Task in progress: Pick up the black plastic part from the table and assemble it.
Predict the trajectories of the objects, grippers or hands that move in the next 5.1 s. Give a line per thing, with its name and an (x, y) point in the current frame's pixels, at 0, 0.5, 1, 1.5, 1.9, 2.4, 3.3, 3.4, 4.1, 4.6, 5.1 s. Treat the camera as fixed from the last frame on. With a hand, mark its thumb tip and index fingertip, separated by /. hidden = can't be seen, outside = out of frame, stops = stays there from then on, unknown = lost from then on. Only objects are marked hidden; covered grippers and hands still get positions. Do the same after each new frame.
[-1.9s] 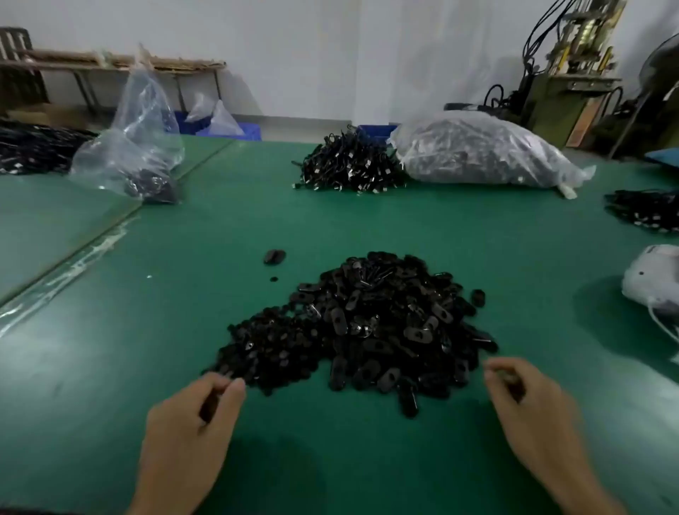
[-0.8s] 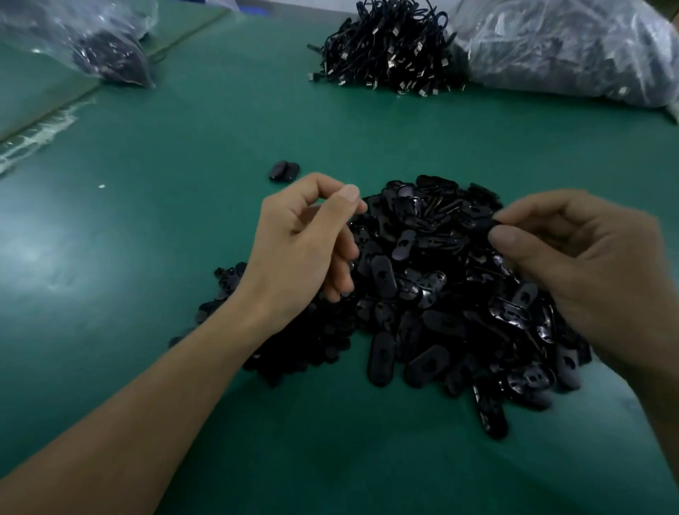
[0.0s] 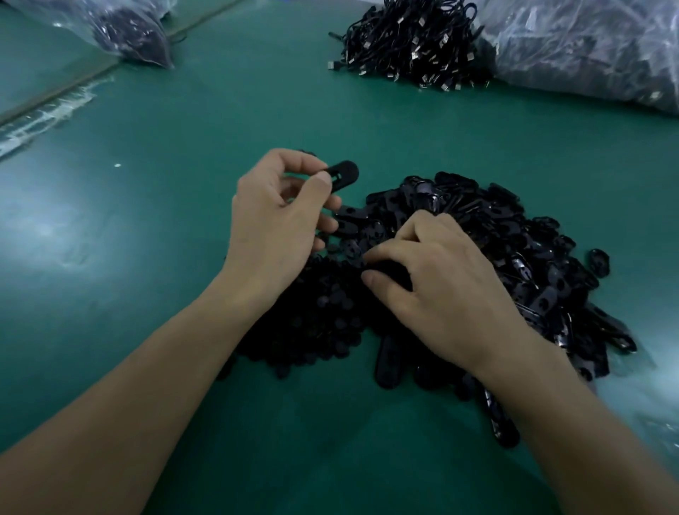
black oval plastic shell: (336, 177) (341, 184) (365, 195) (315, 163) (334, 178) (343, 181) (364, 185) (356, 180) (392, 215) (431, 238) (430, 245)
small round black button: hidden hidden hidden hidden hidden hidden hidden hidden (454, 242) (476, 237) (454, 250)
left hand: (321, 172)/(326, 171) (329, 179)/(342, 168) (356, 199)/(364, 185) (308, 167)/(314, 164) (331, 178)/(336, 178) (340, 181)/(345, 189) (361, 191)/(365, 194) (352, 181)/(355, 188) (392, 225)/(394, 225) (445, 266)/(439, 240) (440, 273)/(441, 249)
right hand: (361, 269)/(365, 253) (381, 238)/(376, 242) (472, 232)/(456, 225) (339, 267)/(345, 252) (339, 275)/(355, 268) (344, 266)/(355, 268) (421, 275)/(416, 271) (412, 270)/(405, 267) (456, 246)/(456, 238) (490, 252)/(477, 231) (462, 261)/(457, 244)

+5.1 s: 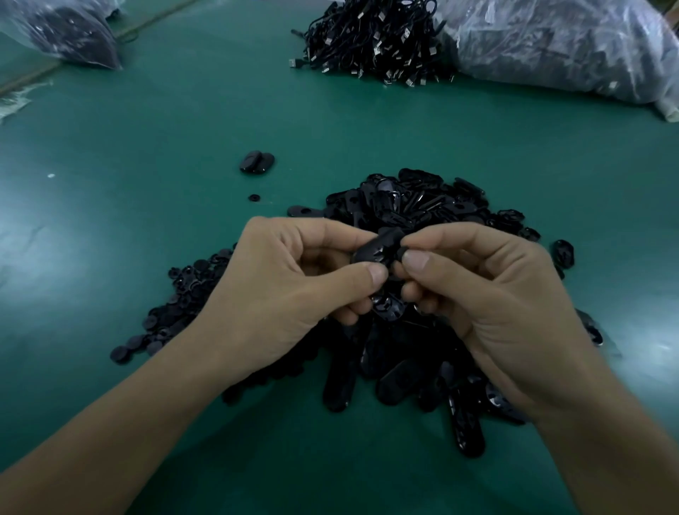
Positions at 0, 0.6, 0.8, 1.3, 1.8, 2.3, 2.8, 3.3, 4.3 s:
small round black button: (401, 253) (414, 238) (414, 235) (393, 246) (391, 246) hidden hidden hidden hidden
left hand: (388, 278)/(391, 252) (379, 283)/(397, 259) (388, 281)/(391, 246) (389, 274)/(370, 258) (391, 274)/(363, 230) (399, 282)/(371, 241) (388, 281)/(371, 248) (384, 267)/(371, 246) (387, 258)/(371, 236)
right hand: (409, 265)/(404, 246) (409, 248)/(417, 235) (420, 244)/(422, 230) (393, 249)/(397, 242) (397, 252)/(396, 249) (386, 258)/(384, 254) (384, 260)/(387, 252) (404, 272)/(389, 252) (395, 264)/(393, 252)

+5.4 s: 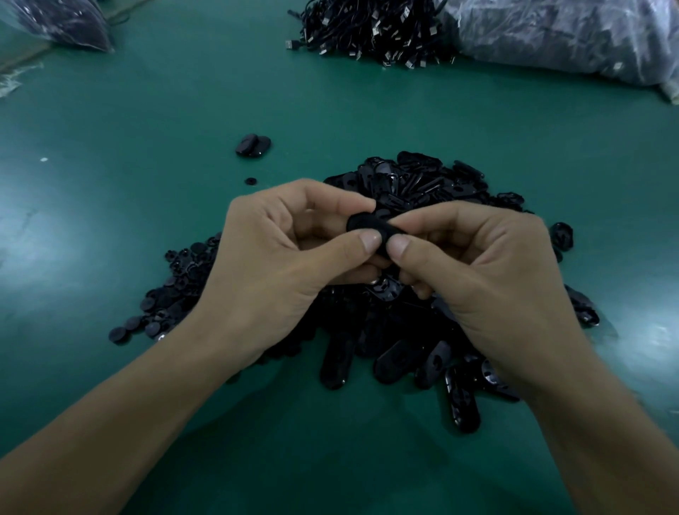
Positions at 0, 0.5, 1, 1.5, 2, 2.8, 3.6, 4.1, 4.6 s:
black oval plastic shell: (375, 231) (378, 232) (376, 235) (378, 239) (373, 245) (378, 250) stops
left hand: (379, 240)/(373, 214) (381, 244)/(379, 215) (386, 249)/(378, 222) (385, 249)/(383, 222) (380, 250)/(372, 235) (380, 255)/(377, 238) stops
right hand: (387, 244)/(388, 236) (390, 244)/(382, 236) (382, 245)/(379, 254) (386, 248)/(385, 256) (383, 251)/(379, 257) (385, 257)/(378, 259) stops

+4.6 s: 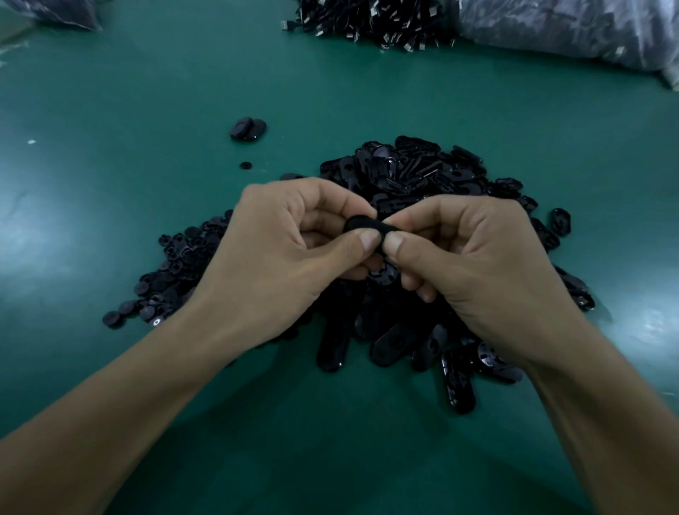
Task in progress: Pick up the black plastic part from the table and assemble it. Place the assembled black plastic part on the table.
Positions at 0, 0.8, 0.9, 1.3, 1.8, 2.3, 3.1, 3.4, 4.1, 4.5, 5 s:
black oval plastic shell: (372, 230) (371, 233) (370, 232) (373, 226) (237, 109) (246, 124) stops
black oval plastic shell: hidden hidden hidden hidden (398, 203) (398, 203) (384, 201) (379, 217) (294, 168) stops
left hand: (375, 239)/(375, 223) (371, 244)/(370, 225) (374, 245)/(371, 227) (369, 231)/(364, 219) (231, 100)/(220, 106) (254, 115)/(239, 119) (361, 188)/(362, 176) (370, 204)/(375, 200) (282, 152)/(284, 160) (280, 148)/(281, 154) (285, 150)/(287, 156)
right hand: (381, 241)/(379, 240) (378, 243)/(373, 242) (378, 242)/(373, 242) (392, 228)/(377, 214) (433, 217)/(427, 221) (408, 246)/(407, 207) (410, 204)/(401, 222) (401, 206)/(382, 226) (265, 261)/(296, 259) (275, 261)/(289, 267) (291, 232)/(289, 233)

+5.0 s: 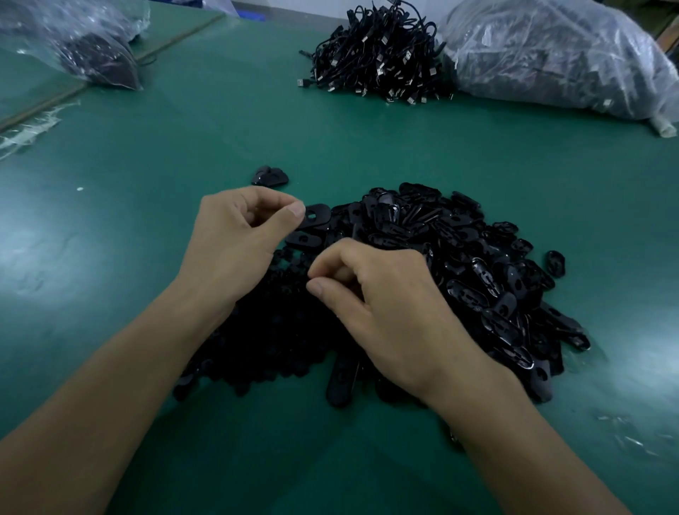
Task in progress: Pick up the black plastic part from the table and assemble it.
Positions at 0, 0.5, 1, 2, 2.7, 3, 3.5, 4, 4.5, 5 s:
black oval plastic shell: (311, 216) (321, 212) (333, 221) (378, 247) (377, 255) (376, 256) (375, 257) (393, 256) (385, 259) (382, 262)
small round black button: hidden hidden (372, 260) (389, 250) (387, 251) hidden hidden hidden hidden hidden
left hand: (302, 202)/(304, 208) (309, 197)/(314, 205) (322, 210)/(325, 223) (372, 240)/(385, 239) (388, 238)/(383, 245) (379, 242)/(386, 248) (376, 240)/(387, 249) (380, 255)/(395, 254) (381, 263)/(388, 262) (378, 267)/(388, 263)
right hand: (307, 277)/(305, 277) (314, 287)/(304, 292) (381, 268)/(370, 259) (387, 261)/(392, 251) (386, 255)/(392, 249) (385, 258)/(388, 252) (379, 262)/(386, 253) (389, 270)/(391, 266) (386, 272)/(384, 268) (394, 270)/(388, 267)

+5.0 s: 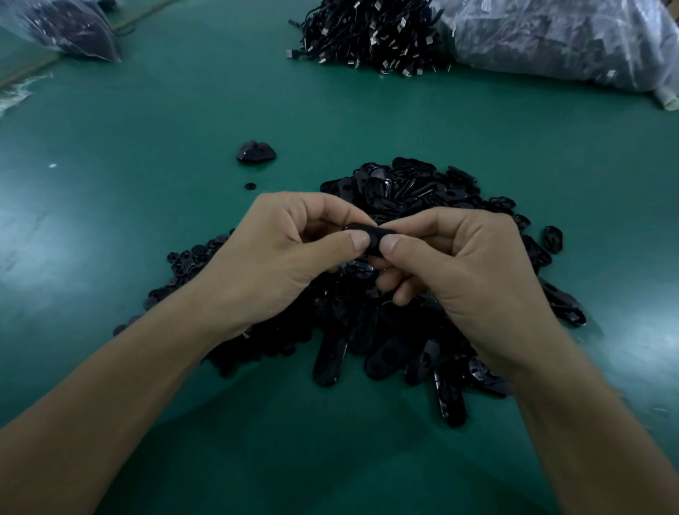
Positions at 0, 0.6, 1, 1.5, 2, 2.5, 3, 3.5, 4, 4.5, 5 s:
black oval plastic shell: (371, 236) (374, 238) (374, 241) (371, 241) (372, 242) (375, 247) (374, 246) (371, 245) (367, 246) (333, 212) (256, 142)
left hand: (366, 240)/(377, 236) (375, 245)/(383, 236) (378, 247)/(381, 241) (368, 243)/(377, 239) (374, 247)/(379, 240) (377, 252)/(384, 244) (374, 249)/(380, 242) (372, 254)/(381, 247) (369, 252)/(370, 252) (330, 217)/(326, 217) (259, 128)/(245, 135)
right hand: (383, 244)/(377, 241) (383, 249)/(382, 248) (381, 253)/(381, 252) (383, 248)/(378, 247) (382, 251)/(379, 250) (383, 258)/(385, 255) (382, 257)/(383, 254) (379, 254)/(379, 253) (378, 253)/(372, 250) (436, 210)/(422, 200) (424, 246)/(424, 244)

